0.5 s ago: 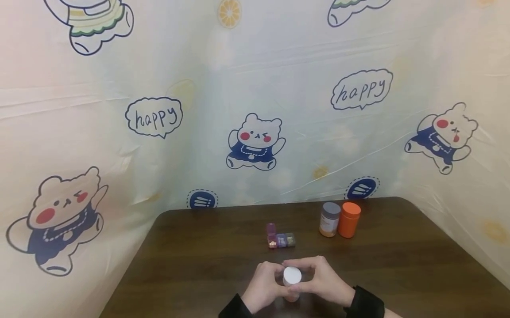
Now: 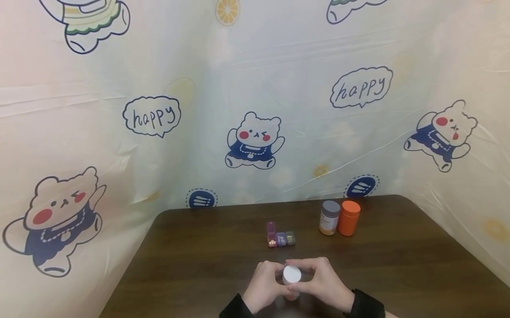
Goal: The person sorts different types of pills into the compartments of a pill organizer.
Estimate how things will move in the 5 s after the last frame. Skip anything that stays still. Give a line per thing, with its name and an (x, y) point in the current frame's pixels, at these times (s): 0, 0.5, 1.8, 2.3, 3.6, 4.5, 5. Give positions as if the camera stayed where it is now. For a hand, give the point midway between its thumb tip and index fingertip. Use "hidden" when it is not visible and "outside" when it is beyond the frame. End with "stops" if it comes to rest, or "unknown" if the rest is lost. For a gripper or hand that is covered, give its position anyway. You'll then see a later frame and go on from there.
small white pill bottle: (292, 283) (291, 282) (365, 226) (371, 224) stops
left hand: (295, 290) (294, 291) (286, 286) (284, 284) (267, 242) stops
right hand: (286, 275) (286, 277) (363, 220) (371, 216) (278, 217) (267, 231) (268, 243)

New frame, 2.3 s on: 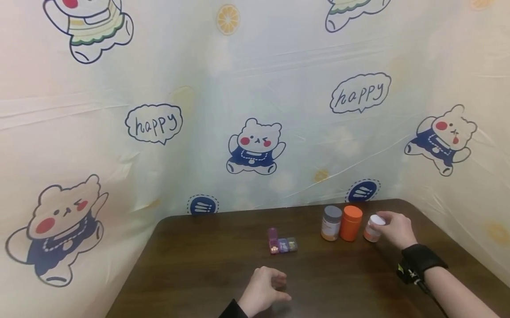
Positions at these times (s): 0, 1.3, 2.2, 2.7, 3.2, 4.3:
left hand: (287, 291) (270, 248) (273, 247) stops
right hand: (374, 221) (280, 223) (269, 238) (270, 250) (273, 259) (289, 247)

